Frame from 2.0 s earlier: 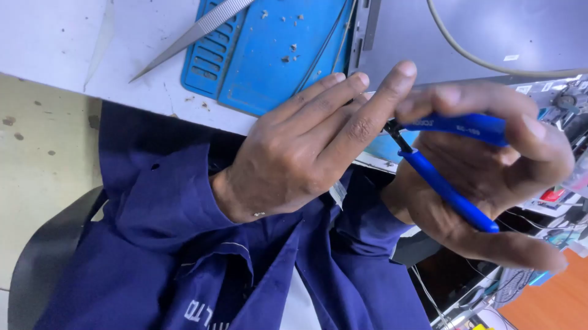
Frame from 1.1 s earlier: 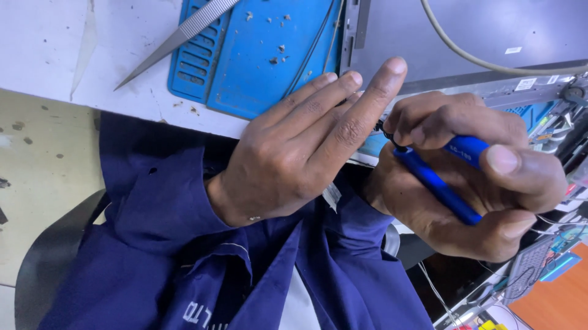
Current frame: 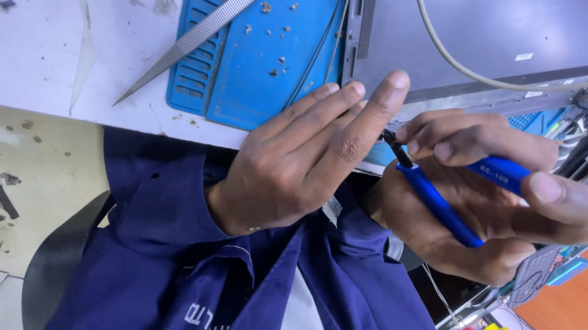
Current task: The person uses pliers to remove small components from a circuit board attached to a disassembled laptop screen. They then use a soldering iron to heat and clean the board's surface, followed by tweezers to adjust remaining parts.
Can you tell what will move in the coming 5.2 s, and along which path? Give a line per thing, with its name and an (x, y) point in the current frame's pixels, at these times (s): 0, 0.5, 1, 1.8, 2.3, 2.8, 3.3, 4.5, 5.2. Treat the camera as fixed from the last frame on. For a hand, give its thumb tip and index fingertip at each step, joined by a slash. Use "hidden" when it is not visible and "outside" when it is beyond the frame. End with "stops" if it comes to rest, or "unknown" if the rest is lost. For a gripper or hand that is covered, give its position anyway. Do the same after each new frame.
blue-handled cutting pliers: (441, 174) (471, 171) (487, 159) (473, 205) (475, 180) (479, 195) (493, 181) (483, 134) (534, 219)
left hand: (376, 104)/(395, 89) (369, 93)/(402, 89) (408, 138)/(410, 88) (392, 128)/(401, 97) (401, 143)/(403, 94) (402, 158)/(400, 90) (400, 148)/(394, 94) (395, 163)/(384, 98) (400, 163)/(408, 126)
right hand: (533, 249)/(533, 192) outside/(497, 168) outside (586, 254)/(525, 205) (539, 235)/(576, 162) (554, 243)/(503, 184) outside/(538, 144) (548, 179)/(554, 109) outside/(577, 199)

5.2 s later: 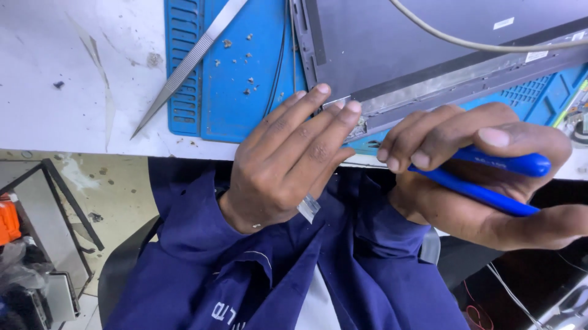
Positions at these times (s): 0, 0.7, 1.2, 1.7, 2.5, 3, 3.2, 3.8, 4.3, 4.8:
blue-handled cutting pliers: (459, 172) (442, 135) (439, 147) (464, 153) (440, 165) (417, 138) (410, 156) (415, 188) (366, 249) (421, 177)
left hand: (361, 146)/(355, 112) (363, 132)/(351, 92) (364, 133)/(347, 89) (363, 135)/(345, 95) (359, 143)/(343, 99) (360, 152)/(322, 119) (357, 165)/(327, 130) (359, 164)/(335, 126) (363, 165)/(331, 129) (359, 162)/(344, 115)
right hand: (583, 232)/(482, 145) (506, 186)/(494, 102) (534, 178)/(483, 126) (570, 217)/(526, 109) (522, 175)/(512, 127) (506, 140)/(441, 112) (495, 147)/(444, 136) (540, 206)/(469, 171) (353, 305)/(365, 230) (470, 216)/(518, 144)

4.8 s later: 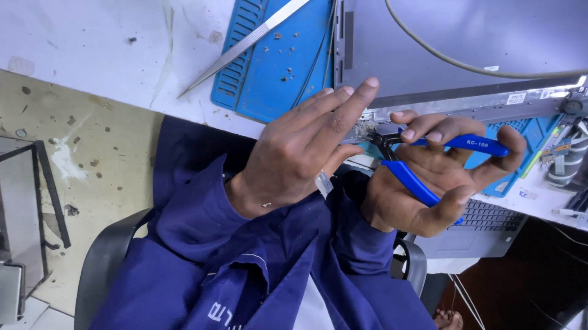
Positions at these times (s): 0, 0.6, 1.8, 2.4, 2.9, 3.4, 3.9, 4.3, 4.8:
blue-handled cutting pliers: (423, 162) (436, 130) (452, 89) (458, 98) (441, 130) (431, 143) (434, 153) (435, 148) (441, 175)
left hand: (366, 155)/(367, 92) (371, 136)/(373, 92) (383, 116)/(383, 82) (385, 120)/(384, 81) (378, 132)/(378, 85) (379, 134)/(372, 86) (377, 136)/(374, 83) (382, 134)/(379, 89) (409, 166)/(417, 142)
right hand: (463, 192)/(503, 138) (489, 163)/(489, 120) (546, 140)/(486, 58) (549, 140)/(472, 81) (514, 158)/(511, 100) (459, 187)/(492, 152) (491, 175)/(487, 154) (509, 171)/(492, 149) (507, 195)/(509, 146)

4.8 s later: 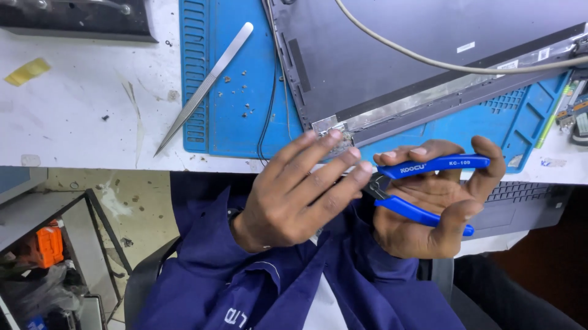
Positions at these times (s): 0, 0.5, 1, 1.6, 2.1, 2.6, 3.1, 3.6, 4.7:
blue-handled cutting pliers: (412, 186) (465, 210) (341, 286) (280, 255) (329, 222) (382, 174) (372, 175) (364, 177) (374, 172)
left hand: (365, 191)/(367, 167) (451, 207)/(424, 206) (280, 293)/(288, 283) (222, 259)/(225, 257) (272, 234)/(256, 223) (331, 153)/(324, 137) (327, 145)/(322, 134) (325, 147)/(321, 133) (325, 139)/(318, 132)
right hand: (475, 202)/(478, 145) (541, 246)/(559, 164) outside/(366, 260) (280, 283)/(270, 203) (358, 250)/(329, 185) (374, 190)/(394, 143) (373, 182)/(383, 146) (360, 186)/(381, 153) (373, 176)/(388, 146)

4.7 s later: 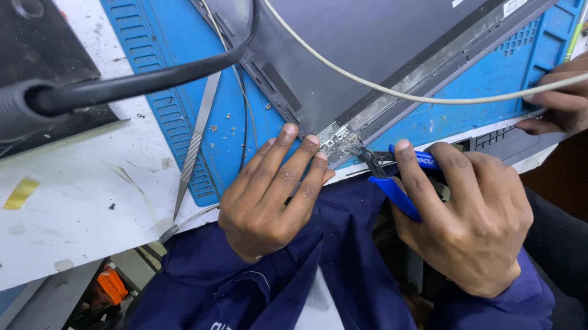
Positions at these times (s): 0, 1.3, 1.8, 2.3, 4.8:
blue-handled cutting pliers: (393, 176) (411, 175) (412, 175) (435, 162) (546, 147)
left hand: (335, 166)/(325, 158) (362, 179)/(354, 168) (360, 177)/(353, 159) (359, 186)/(357, 188) (384, 173)/(388, 159)
right hand: (393, 180)/(400, 145) (398, 183)/(412, 140) (401, 178)/(422, 139) (413, 160)/(452, 124) (459, 188)/(442, 159)

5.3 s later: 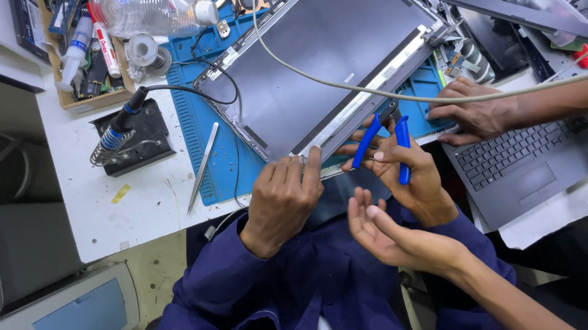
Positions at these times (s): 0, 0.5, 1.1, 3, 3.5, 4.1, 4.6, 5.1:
blue-handled cutting pliers: (388, 134) (428, 116) (418, 86) (374, 154) (369, 151) (407, 158) (387, 142) (379, 146)
gray laptop screen lid: (326, 69) (327, 57) (296, 32) (279, 91) stops
left hand: (308, 165)/(314, 146) (266, 134)/(268, 130) (256, 112)/(235, 92) (260, 170)/(263, 166) (261, 169)/(265, 166) (244, 177)/(257, 172) (257, 172)/(258, 171) (256, 175)/(258, 175)
right hand: (377, 156)/(370, 142) (408, 162)/(394, 94) (394, 136)/(393, 57) (310, 214)/(329, 202) (344, 182)/(354, 161) (414, 152)/(397, 145) (344, 192)/(314, 172) (361, 165)/(376, 128)

